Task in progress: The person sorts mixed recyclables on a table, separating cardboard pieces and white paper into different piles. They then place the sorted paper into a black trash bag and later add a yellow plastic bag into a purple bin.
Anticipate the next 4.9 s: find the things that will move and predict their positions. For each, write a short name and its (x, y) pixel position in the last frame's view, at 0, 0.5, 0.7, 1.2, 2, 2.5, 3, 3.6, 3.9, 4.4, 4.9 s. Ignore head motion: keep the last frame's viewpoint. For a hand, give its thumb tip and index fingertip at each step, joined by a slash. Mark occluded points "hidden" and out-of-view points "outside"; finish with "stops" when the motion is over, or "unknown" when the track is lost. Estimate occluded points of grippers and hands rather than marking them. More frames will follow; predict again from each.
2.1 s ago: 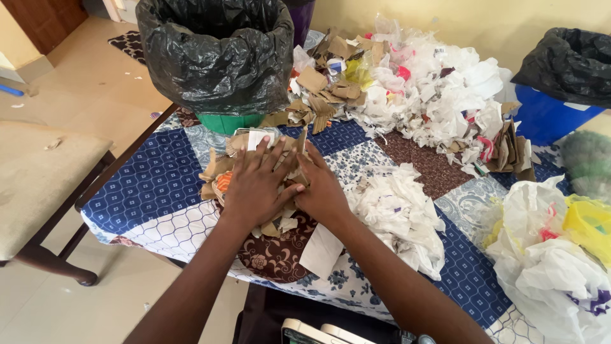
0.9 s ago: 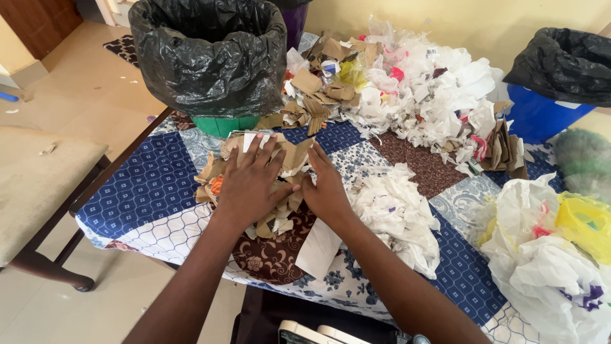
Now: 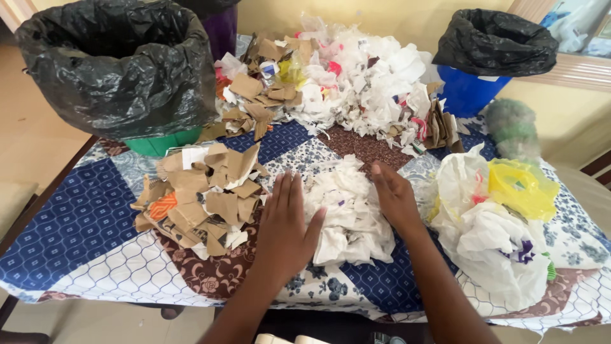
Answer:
left hand: (322, 208)/(294, 174) (306, 234)/(284, 205) (308, 231)/(296, 189) (314, 193)/(287, 171) (352, 150)/(330, 140) (373, 178)/(360, 149) (358, 167)/(353, 140) (345, 152)/(324, 139) (349, 153)/(337, 145) (350, 156)/(338, 147) (349, 158)/(337, 150)
right hand: (376, 171)/(375, 165) (394, 177)/(385, 171) (395, 178)/(384, 174) (389, 176)/(378, 175) (384, 179)/(374, 171) (384, 177)/(381, 166) (360, 161)/(354, 160) (373, 147)/(370, 148) (375, 135)/(387, 121) (359, 137)/(376, 120) (384, 126)/(395, 114)

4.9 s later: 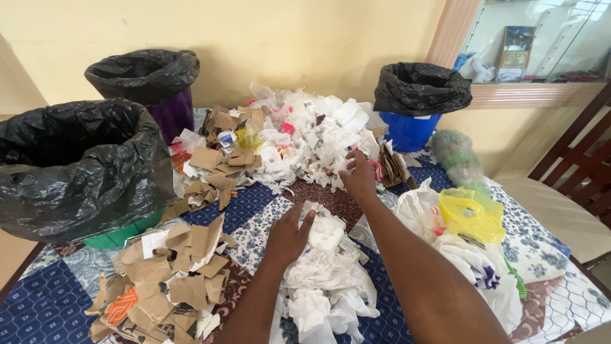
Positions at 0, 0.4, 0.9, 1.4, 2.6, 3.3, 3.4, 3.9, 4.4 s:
crumpled white paper with purple mark: hidden hidden hidden (359, 113) (339, 206) (316, 221) (315, 223) (315, 227) (315, 231)
left hand: (312, 213)/(301, 205) (311, 211)/(301, 204) (312, 213)/(301, 206) (314, 213)/(303, 205) (280, 194)/(287, 193) (304, 212)/(298, 200) (300, 213)/(297, 196) (307, 208)/(313, 223) (301, 207)/(302, 206)
right hand: (342, 174)/(349, 161) (348, 173)/(337, 159) (349, 164)/(343, 149) (365, 114)/(368, 105) (357, 193)/(354, 189) (323, 211)/(324, 201) (319, 220)/(317, 208) (330, 225)/(321, 216) (349, 210)/(329, 213)

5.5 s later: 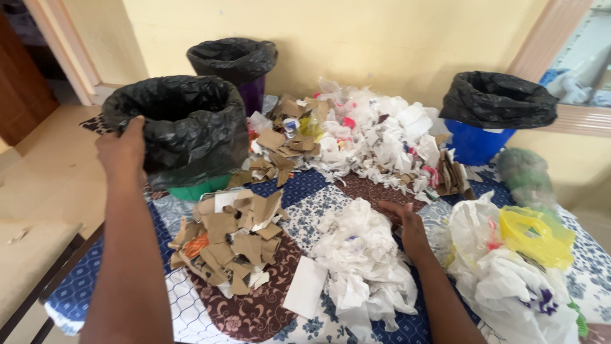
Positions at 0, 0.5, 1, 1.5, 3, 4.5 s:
green bin with black liner: (180, 137) (181, 141) (184, 136) (189, 121) (364, 135) (343, 139)
left hand: (139, 118)/(135, 126) (141, 123)/(144, 129) (143, 119)/(147, 130) (153, 113)/(153, 131) (318, 144)/(315, 154) (311, 175)/(308, 168)
right hand: (410, 204)/(381, 206) (410, 205)/(383, 207) (416, 202)/(385, 210) (416, 202)/(386, 210) (422, 206)/(393, 210) (420, 209)/(392, 215)

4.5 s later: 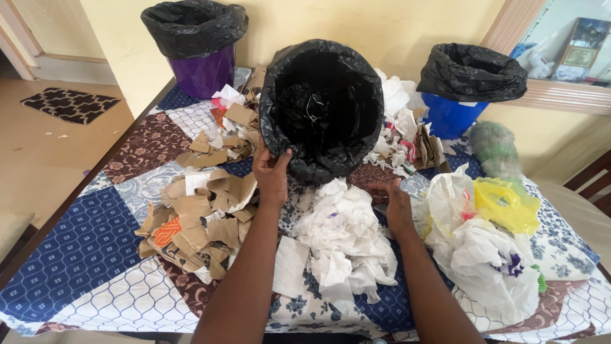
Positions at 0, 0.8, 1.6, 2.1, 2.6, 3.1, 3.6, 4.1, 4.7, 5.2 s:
green bin with black liner: (321, 111) (324, 122) (328, 125) (328, 125) (329, 127) (329, 129) stops
crumpled white paper with purple mark: (338, 203) (338, 203) (334, 211) (333, 207) (340, 198) (339, 154) (325, 130) stops
left hand: (288, 150)/(285, 142) (281, 146)/(276, 164) (286, 151)/(283, 164) (285, 152)/(282, 164) (285, 157)/(286, 156) (284, 160)/(285, 156) (286, 161)/(287, 156) stops
right hand: (398, 181)/(370, 188) (354, 195)/(358, 180) (342, 216)/(342, 207) (344, 215)/(344, 203) (362, 201)/(351, 186) (358, 153)/(352, 143) (346, 135)/(351, 122) (338, 147)/(341, 131) (341, 205)/(341, 183) (355, 281)/(338, 218)

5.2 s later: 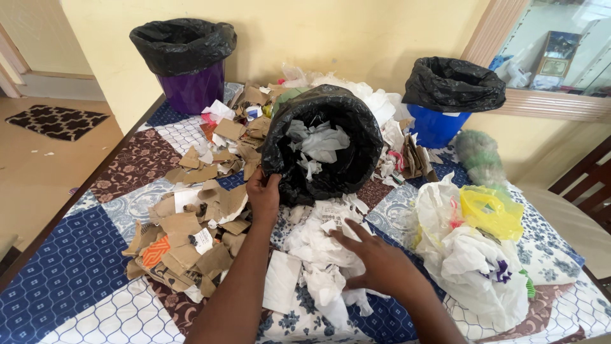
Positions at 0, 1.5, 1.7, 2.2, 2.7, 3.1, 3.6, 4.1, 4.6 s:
thin white tissue: (351, 256) (357, 241) (363, 242) (369, 218) (349, 219) (353, 214) (333, 174) (319, 140) (316, 137)
right hand: (348, 293)/(329, 230) (376, 234)/(375, 226) (386, 225)/(384, 218) (398, 203)/(395, 188) (360, 245)/(359, 215) (375, 223)/(369, 213) (341, 169)/(341, 164) (332, 156)/(335, 138) (322, 201)/(327, 179)

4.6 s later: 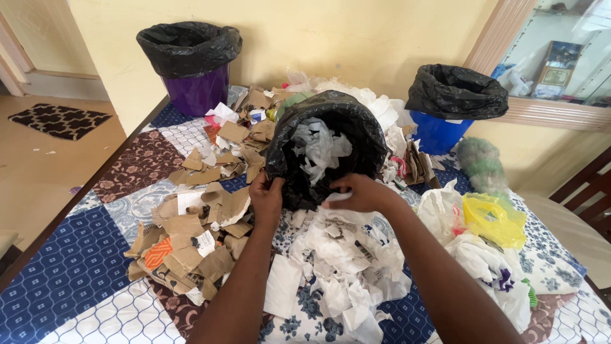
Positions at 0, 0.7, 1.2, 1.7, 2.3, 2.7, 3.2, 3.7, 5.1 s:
green bin with black liner: (326, 149) (326, 149) (325, 148) (326, 149) (325, 149) (325, 150) (325, 150) (326, 149) (358, 164)
small white tissue scrap: (336, 200) (327, 172) (316, 154) (318, 153) (318, 153) (318, 153) (318, 153) (318, 153) (362, 141)
torn white paper piece: hidden hidden hidden hidden (328, 230) (331, 227) (347, 211) (344, 192) (329, 167)
left hand: (281, 178)/(278, 182) (281, 178)/(279, 183) (280, 178)/(279, 180) (281, 179)/(280, 180) (280, 178)/(280, 179) (281, 179)/(279, 183) (281, 179)/(277, 184) (281, 178)/(277, 184) (298, 176)/(289, 186)
right hand: (326, 208)/(331, 186) (337, 160)/(339, 158) (327, 171)/(327, 148) (327, 219)/(335, 198) (339, 240)/(336, 225) (349, 228)/(354, 216) (363, 204)/(364, 203) (365, 190)/(362, 187) (342, 171)/(340, 157)

